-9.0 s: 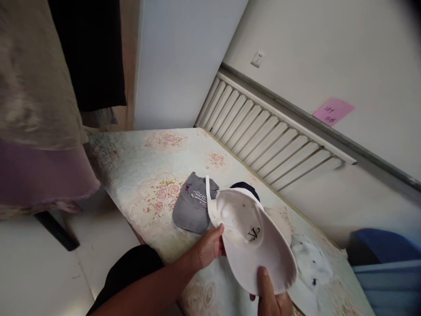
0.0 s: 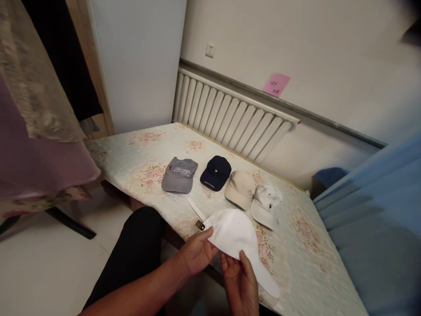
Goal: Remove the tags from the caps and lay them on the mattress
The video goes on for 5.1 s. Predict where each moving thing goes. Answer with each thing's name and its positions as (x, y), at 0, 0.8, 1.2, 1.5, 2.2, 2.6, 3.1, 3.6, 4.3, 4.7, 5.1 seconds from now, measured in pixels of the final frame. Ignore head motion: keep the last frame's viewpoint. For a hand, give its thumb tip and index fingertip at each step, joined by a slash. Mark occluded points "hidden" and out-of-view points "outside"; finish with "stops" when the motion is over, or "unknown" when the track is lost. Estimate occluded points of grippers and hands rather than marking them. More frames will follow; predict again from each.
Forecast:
white CK logo cap: (237, 240) (236, 234) (236, 234) (238, 233) (241, 235) (241, 236) (246, 240) (249, 235) (259, 234) (260, 235) (256, 235)
left hand: (215, 228)/(219, 222) (215, 232)/(218, 223) (216, 232)/(220, 225) (218, 234)/(227, 233) (222, 230)/(227, 227) (219, 230)/(223, 224) (226, 238)/(229, 232) (214, 240)/(215, 240) (218, 229)/(219, 224) (229, 243)/(229, 244) (231, 250)/(225, 254)
right hand: (243, 248)/(243, 236) (246, 241)/(250, 230) (239, 242)/(245, 230) (240, 240)/(246, 229) (250, 240)/(250, 232) (253, 240)/(254, 231) (232, 243)/(238, 231) (247, 237)/(256, 229) (261, 237)/(269, 228) (260, 238)/(267, 229) (256, 239)/(263, 230)

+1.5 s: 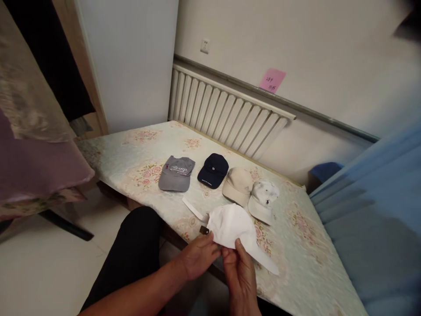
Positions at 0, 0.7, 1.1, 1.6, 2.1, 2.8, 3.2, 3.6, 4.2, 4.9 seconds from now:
white CK logo cap: (236, 230) (238, 231) (238, 232) (244, 237) (247, 231) (256, 230) (257, 231) (253, 231) (247, 229) (244, 229)
left hand: (215, 232)/(224, 230) (219, 227)/(225, 224) (217, 227)/(220, 221) (223, 235)/(226, 228) (212, 237)/(213, 238) (216, 226)/(217, 221) (226, 240)/(226, 241) (228, 246)/(223, 250) (229, 250)/(228, 247) (230, 248)/(225, 245)
right hand: (237, 236)/(244, 225) (247, 236)/(247, 228) (250, 236)/(251, 227) (229, 240)/(236, 227) (244, 233)/(253, 225) (258, 232)/(266, 224) (257, 234)/(264, 225) (253, 235)/(260, 226) (247, 234)/(252, 225) (242, 234)/(246, 225)

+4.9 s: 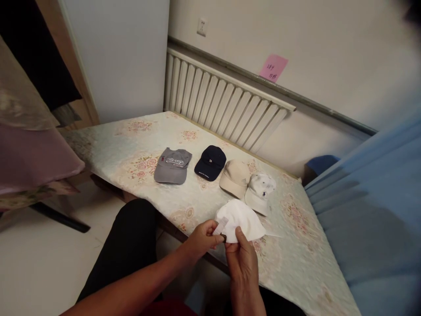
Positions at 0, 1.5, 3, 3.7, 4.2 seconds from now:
white CK logo cap: (239, 220) (222, 217) (225, 218) (228, 214) (246, 205)
left hand: (225, 239)/(221, 236) (198, 215)/(199, 225) (204, 217)/(204, 201) (210, 210)/(207, 200) (217, 237)/(216, 232)
right hand: (237, 225)/(242, 217) (223, 216)/(225, 222) (221, 244)/(220, 229) (224, 233)/(219, 227) (264, 204)/(260, 197)

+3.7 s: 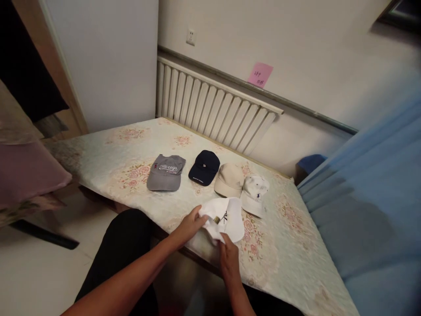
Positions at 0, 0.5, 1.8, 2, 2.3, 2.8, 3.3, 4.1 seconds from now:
white CK logo cap: (222, 219) (239, 209) (211, 204) (212, 207) (210, 208) (210, 209) (211, 212) (215, 214)
left hand: (204, 216)/(202, 206) (212, 244)/(211, 238) (201, 195)/(211, 191) (200, 197)/(210, 193) (200, 199)/(207, 194) (199, 201)/(206, 195) (202, 205)/(210, 199) (204, 207)/(210, 200)
right hand: (219, 239)/(214, 233) (256, 207)/(252, 200) (232, 220)/(235, 209) (234, 221)/(235, 210) (234, 221)/(235, 211) (240, 221)/(238, 213) (234, 223)/(235, 214) (231, 223)/(234, 212)

